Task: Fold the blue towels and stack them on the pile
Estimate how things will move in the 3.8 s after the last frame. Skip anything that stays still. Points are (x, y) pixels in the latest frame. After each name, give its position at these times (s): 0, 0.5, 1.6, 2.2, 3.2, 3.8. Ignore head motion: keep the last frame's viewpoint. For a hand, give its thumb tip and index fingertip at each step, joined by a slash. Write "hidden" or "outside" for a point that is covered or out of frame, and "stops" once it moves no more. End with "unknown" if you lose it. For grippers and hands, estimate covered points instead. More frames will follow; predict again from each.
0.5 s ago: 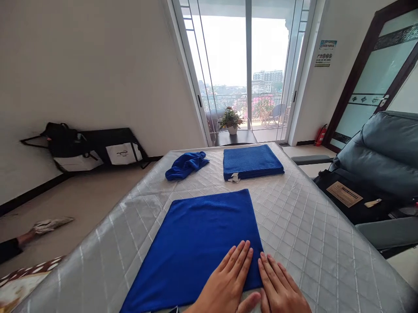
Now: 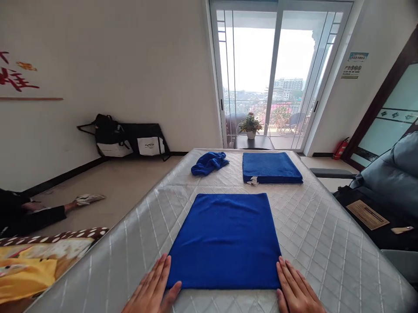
left hand: (176, 287)/(171, 256) (212, 283)/(211, 246) (193, 246)/(185, 223) (260, 227)/(257, 208) (195, 210)/(191, 201) (238, 227)/(242, 214)
right hand: (278, 291)/(272, 265) (267, 242)/(271, 225) (264, 234)/(270, 217) (261, 221)/(261, 208) (260, 212)/(263, 199) (260, 205)/(263, 195)

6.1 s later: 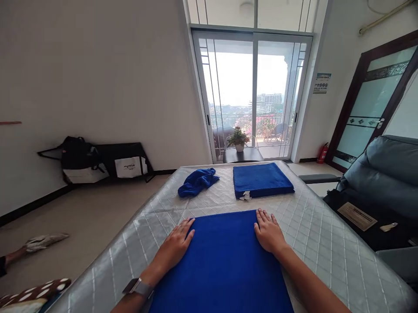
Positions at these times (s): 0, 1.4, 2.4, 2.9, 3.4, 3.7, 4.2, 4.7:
left hand: (192, 232)/(194, 220) (259, 225)/(261, 213) (240, 225)/(239, 212) (199, 228)/(196, 217) (201, 227)/(195, 216) (214, 228)/(214, 216) (246, 238)/(244, 239) (247, 239)/(245, 239)
right hand: (255, 224)/(256, 211) (260, 227)/(256, 213) (257, 224)/(258, 211) (257, 224)/(257, 212) (257, 224)/(257, 211) (242, 235)/(242, 231) (209, 291)/(211, 279) (209, 294)/(206, 287)

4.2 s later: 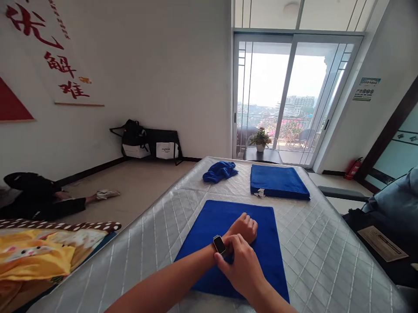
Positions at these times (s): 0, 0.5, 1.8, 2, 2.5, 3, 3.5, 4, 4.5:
left hand: (255, 228)/(253, 228) (256, 229)/(253, 229) (257, 227)/(257, 227) (257, 228)/(257, 227) (268, 220)/(269, 211) (221, 217)/(219, 206) (217, 216)/(213, 204) (216, 217)/(214, 205) (233, 216)/(225, 202)
right hand: (221, 255)/(224, 247) (221, 258)/(220, 252) (265, 215)/(262, 211) (264, 220)/(268, 210) (267, 223)/(268, 211) (265, 220)/(269, 210) (264, 219)/(269, 210) (259, 229)/(264, 218) (262, 229)/(267, 218)

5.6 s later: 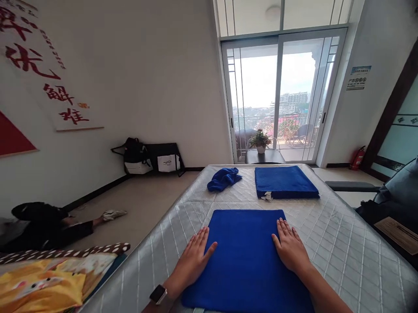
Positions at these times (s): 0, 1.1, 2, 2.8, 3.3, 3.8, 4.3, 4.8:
left hand: (214, 247)/(209, 229) (256, 280)/(258, 253) (209, 298)/(198, 266) (259, 285)/(255, 251) (253, 250)/(247, 229) (220, 238)/(213, 223) (218, 237)/(213, 223) (237, 235)/(230, 221)
right hand: (274, 236)/(278, 222) (276, 273)/(279, 252) (281, 270)/(280, 250) (275, 235)/(278, 221) (277, 235)/(279, 221) (276, 236)/(279, 222) (272, 220)/(276, 209) (273, 220)/(276, 210)

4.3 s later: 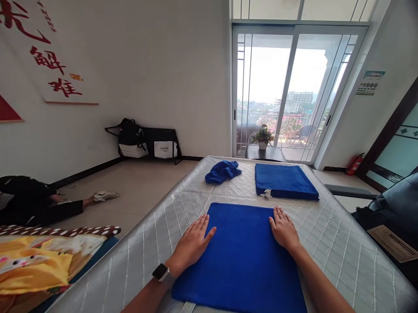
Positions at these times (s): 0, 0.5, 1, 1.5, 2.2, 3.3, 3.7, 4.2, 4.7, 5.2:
left hand: (214, 232)/(209, 217) (234, 232)/(228, 217) (276, 223)/(270, 211) (225, 212)/(218, 203) (219, 213)/(216, 203) (238, 212)/(238, 202) (293, 224)/(291, 215) (286, 223)/(280, 213) (256, 220)/(250, 208) (222, 213)/(217, 202)
right hand: (270, 220)/(274, 208) (271, 219)/(274, 209) (274, 221)/(274, 210) (273, 220)/(274, 209) (272, 219)/(276, 209) (274, 221)/(279, 211) (273, 229)/(276, 212) (275, 226)/(276, 211) (275, 222)/(278, 211) (275, 221)/(278, 211)

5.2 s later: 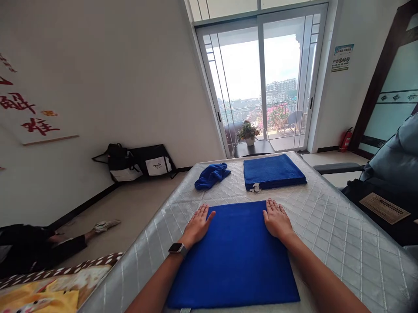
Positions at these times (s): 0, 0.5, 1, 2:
left hand: (213, 215)/(209, 206) (214, 213)/(208, 205) (214, 214)/(208, 205) (277, 219)/(275, 208)
right hand: (265, 212)/(268, 201) (265, 212)/(267, 200) (264, 218)/(268, 206) (267, 223)/(266, 208)

